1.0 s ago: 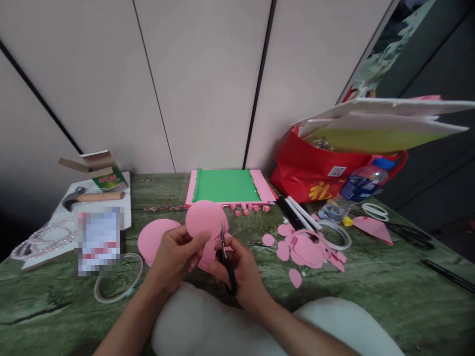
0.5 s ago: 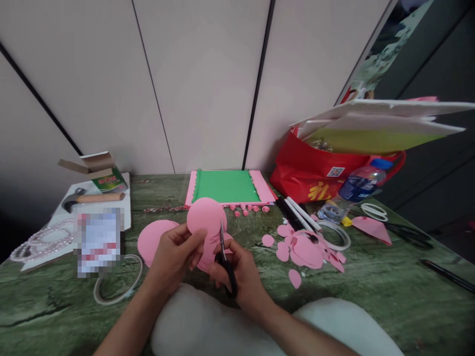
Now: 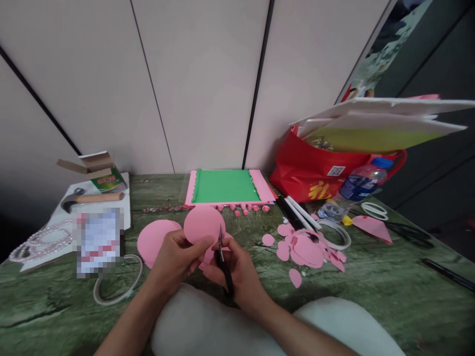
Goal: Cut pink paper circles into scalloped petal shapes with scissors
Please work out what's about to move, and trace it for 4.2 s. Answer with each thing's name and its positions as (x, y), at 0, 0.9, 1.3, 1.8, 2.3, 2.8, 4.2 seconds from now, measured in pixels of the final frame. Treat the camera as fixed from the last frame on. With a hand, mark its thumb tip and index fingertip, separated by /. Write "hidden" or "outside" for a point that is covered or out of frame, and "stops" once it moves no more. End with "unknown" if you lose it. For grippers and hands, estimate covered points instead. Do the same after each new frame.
pink paper circle: (203, 225) (203, 224) (207, 216) (208, 224) stops
left hand: (213, 238)/(201, 255) (213, 236)/(201, 251) (209, 229)/(207, 241) (218, 239)/(211, 250) (220, 240)/(213, 253) (218, 239)/(211, 250) (218, 241)/(207, 252)
right hand: (200, 276)/(214, 253) (201, 270)/(215, 255) (203, 269)/(214, 257) (202, 272)/(215, 251) (204, 270)/(217, 253) stops

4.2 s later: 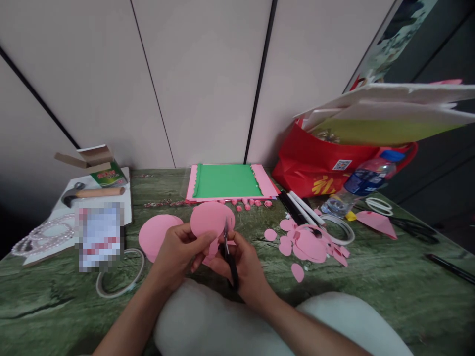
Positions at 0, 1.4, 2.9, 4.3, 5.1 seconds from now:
left hand: (219, 237)/(208, 247) (218, 237)/(206, 253) (213, 227)/(208, 236) (215, 232)/(208, 244) (213, 226)/(207, 237)
right hand: (206, 262)/(220, 247) (202, 273)/(219, 246) (205, 266)/(218, 251) (202, 269)/(215, 253) (203, 265)/(214, 255)

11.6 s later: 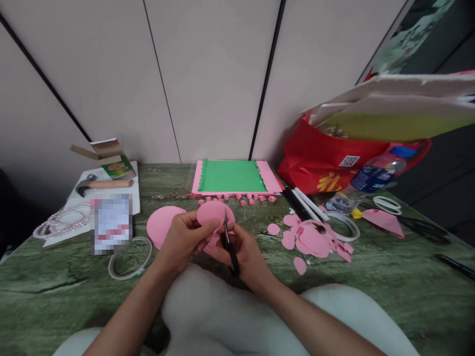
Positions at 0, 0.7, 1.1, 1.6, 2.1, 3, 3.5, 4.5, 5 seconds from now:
left hand: (221, 221)/(213, 231) (218, 217)/(209, 229) (216, 212)/(207, 226) (222, 220)/(212, 230) (221, 220)/(214, 229) (217, 216)/(210, 225) (217, 215)/(210, 231) (218, 218)/(210, 230) (216, 213)/(212, 226)

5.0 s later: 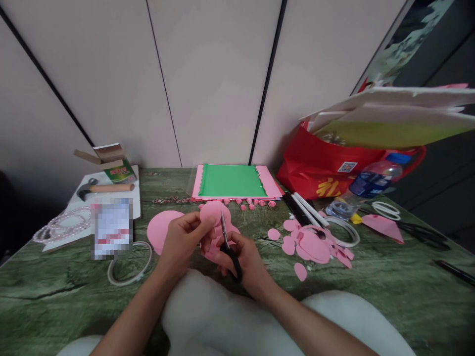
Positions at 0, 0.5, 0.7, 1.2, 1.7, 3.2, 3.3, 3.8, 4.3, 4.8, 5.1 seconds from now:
left hand: (217, 219)/(213, 232) (219, 223)/(210, 238) (219, 223)/(211, 239) (216, 220)/(210, 235) (214, 218)/(210, 228) (217, 221)/(213, 231) (218, 221)/(211, 236) (220, 227)/(211, 241) (220, 225)/(209, 240) (217, 223)/(210, 236) (214, 221)/(212, 230)

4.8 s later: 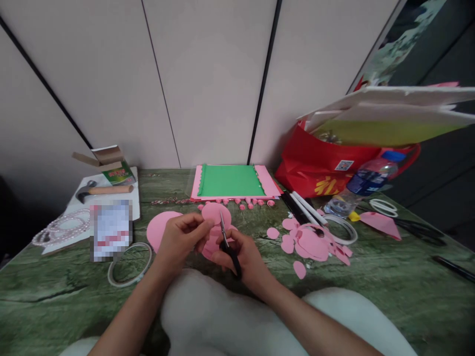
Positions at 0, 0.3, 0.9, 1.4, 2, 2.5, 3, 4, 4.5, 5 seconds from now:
black-handled scissors: (226, 244) (227, 245) (226, 247) (227, 245) (226, 246) (226, 247) (239, 231) (244, 218) (262, 210) (214, 257)
pink paper circle: (212, 215) (211, 213) (211, 216) (215, 219) (211, 216) (214, 221) (203, 212) (235, 221) (256, 227) (277, 232)
pink paper circle: (162, 229) (162, 229) (162, 229) (162, 229) (162, 229) (162, 229) (162, 229) (162, 229) (174, 234) (177, 234)
left hand: (216, 221)/(209, 234) (213, 220)/(211, 228) (211, 219)/(207, 233) (216, 223)/(209, 237) (208, 216)/(205, 230) (215, 221)/(209, 235) (205, 214)/(201, 225) (193, 223)/(190, 222) (179, 230)/(172, 228) (177, 229)/(171, 229)
right hand: (210, 257)/(219, 246) (209, 256)/(219, 248) (208, 257)/(217, 247) (209, 259)/(219, 243) (211, 256)/(218, 247) (208, 258)/(217, 246) (223, 229)/(230, 228) (240, 222)/(240, 215) (254, 213)/(254, 206) (202, 271)/(202, 261)

